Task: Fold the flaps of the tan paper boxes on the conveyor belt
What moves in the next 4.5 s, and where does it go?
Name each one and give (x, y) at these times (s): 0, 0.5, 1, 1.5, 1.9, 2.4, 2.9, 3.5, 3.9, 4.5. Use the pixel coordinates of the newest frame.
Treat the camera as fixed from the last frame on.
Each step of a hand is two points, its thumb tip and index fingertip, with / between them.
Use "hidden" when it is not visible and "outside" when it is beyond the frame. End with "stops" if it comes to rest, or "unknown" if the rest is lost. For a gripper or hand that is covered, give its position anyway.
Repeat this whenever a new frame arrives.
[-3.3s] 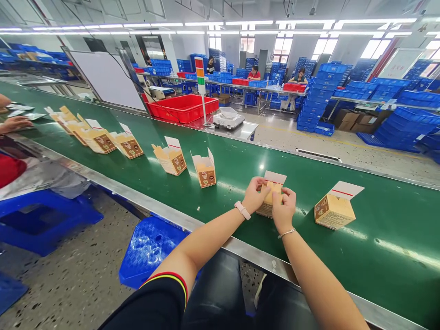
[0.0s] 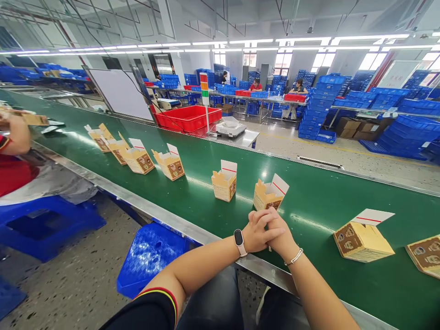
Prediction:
tan paper box: (268, 195) (268, 195) (292, 209) (302, 218) outside stops
tan paper box: (224, 184) (224, 184) (224, 184) (224, 184) (224, 184) (224, 184) (224, 184) (224, 184) (224, 184) (330, 223)
left hand: (269, 235)/(283, 231) (251, 197)/(253, 198) (284, 208)/(289, 202) (296, 208)/(293, 202) (299, 208)/(299, 208) (299, 252)/(293, 247) (303, 276)/(301, 284) (310, 296)/(308, 307) (297, 254)/(297, 261) (320, 223)/(324, 227)

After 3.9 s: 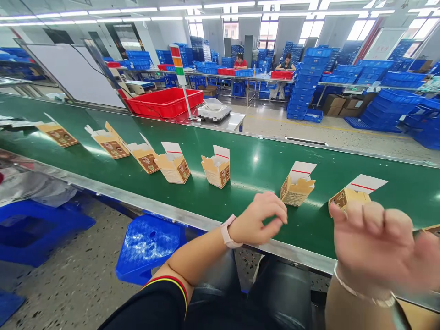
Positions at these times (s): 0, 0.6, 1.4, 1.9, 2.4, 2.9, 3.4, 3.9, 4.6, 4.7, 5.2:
tan paper box: (297, 188) (312, 193) (330, 202) outside stops
tan paper box: (217, 171) (217, 171) (217, 171) (217, 171) (217, 171) (217, 171) (297, 190) (307, 197) (346, 206) stops
tan paper box: (173, 166) (173, 166) (173, 166) (173, 166) (173, 166) (173, 166) (173, 166) (173, 166) (173, 166) (276, 195) (286, 196)
left hand: (282, 221)/(282, 228) (306, 195)/(309, 199) (326, 195)/(319, 188) (285, 205)/(291, 195) (281, 219)/(294, 217) (287, 227)/(303, 231) (284, 192)/(289, 180) (301, 190)/(295, 181) (261, 191)/(253, 174) (265, 192)/(265, 177) (282, 188)/(276, 184)
right hand: (406, 226)/(380, 234) (313, 190)/(314, 195) (327, 190)/(339, 194) (287, 194)/(292, 192) (279, 209)/(280, 207) (273, 214)/(271, 210) (298, 195)/(300, 183) (305, 189)/(313, 189) (300, 200)/(312, 188) (285, 195)/(288, 181) (290, 187)/(293, 184)

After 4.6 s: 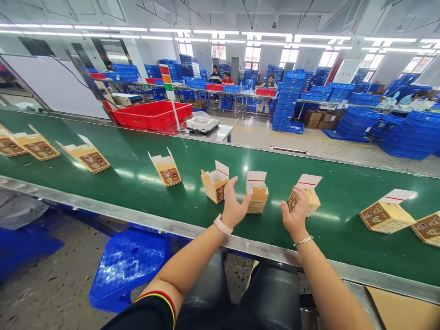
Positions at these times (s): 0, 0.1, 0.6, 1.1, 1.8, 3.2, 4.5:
tan paper box: (256, 197) (259, 197) (269, 199) (281, 202) (295, 205) (367, 224) (367, 224)
tan paper box: (216, 185) (216, 185) (216, 185) (216, 185) (216, 185) (288, 206) (353, 217)
tan paper box: (167, 171) (167, 171) (167, 171) (167, 171) (167, 171) (167, 171) (249, 186)
left hand: (247, 196)/(239, 180) (252, 197)/(250, 183) (267, 193)/(262, 189) (282, 198)/(274, 192) (238, 181)/(233, 176) (288, 202)/(280, 194) (247, 185)/(249, 182)
right hand: (283, 202)/(292, 191) (269, 199)/(272, 186) (274, 191)/(277, 188) (280, 197)/(281, 192) (303, 190)/(304, 192) (288, 200)/(294, 197) (253, 186)/(248, 186)

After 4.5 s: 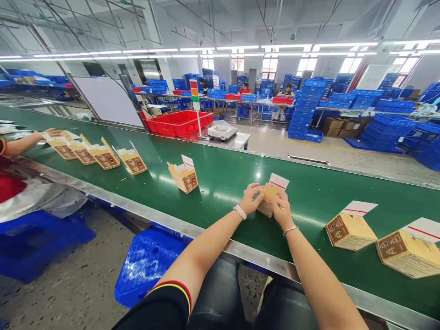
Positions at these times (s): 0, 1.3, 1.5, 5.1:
tan paper box: (270, 199) outside stops
left hand: (263, 195)/(266, 193) (268, 197)/(268, 198) (247, 210)/(247, 212) (285, 252)/(306, 248)
right hand: (270, 198)/(265, 197) (313, 207)/(327, 205) (274, 215)/(277, 213) unknown

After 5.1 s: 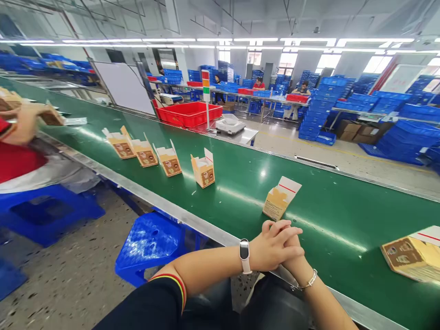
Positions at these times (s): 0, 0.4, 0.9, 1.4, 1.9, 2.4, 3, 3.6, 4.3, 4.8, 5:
tan paper box: (277, 202) (286, 204) (301, 209) (307, 214) (321, 217) (335, 218) (352, 220) (403, 247) stops
tan paper box: (203, 171) (203, 171) (203, 171) (203, 171) (203, 171) (203, 171) (203, 171) (203, 171) (286, 203) (281, 207) (282, 200)
left hand: (279, 252)/(302, 252) (276, 208)/(282, 194) (300, 210)/(301, 211) (313, 210)/(303, 201) (283, 191)/(281, 200) (271, 225)/(259, 242) (272, 245)/(263, 252) (255, 225)/(250, 227) (255, 205)/(248, 207) (272, 211)/(269, 204) (277, 206)/(275, 190)

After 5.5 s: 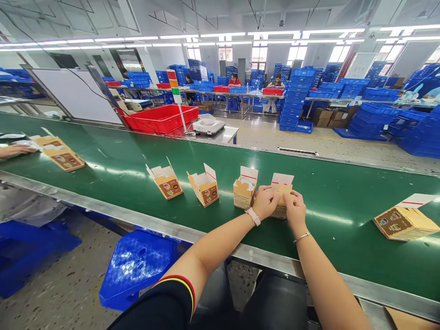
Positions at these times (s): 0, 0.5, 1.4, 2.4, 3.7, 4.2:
tan paper box: (280, 199) (291, 204) (389, 229) stops
tan paper box: (245, 192) (245, 192) (273, 202) (302, 208) (342, 222) (342, 222)
tan paper box: (205, 188) (205, 188) (205, 188) (205, 188) (289, 213) (300, 218)
left hand: (278, 197)/(277, 200) (292, 200)/(286, 192) (275, 190)/(279, 191) (304, 212)/(303, 203) (286, 202)/(289, 206) (299, 206)/(296, 200)
right hand: (284, 194)/(285, 198) (291, 199)/(295, 194) (280, 197)/(276, 203) (300, 202)/(305, 196) (291, 203)/(288, 202) (300, 201)/(307, 203)

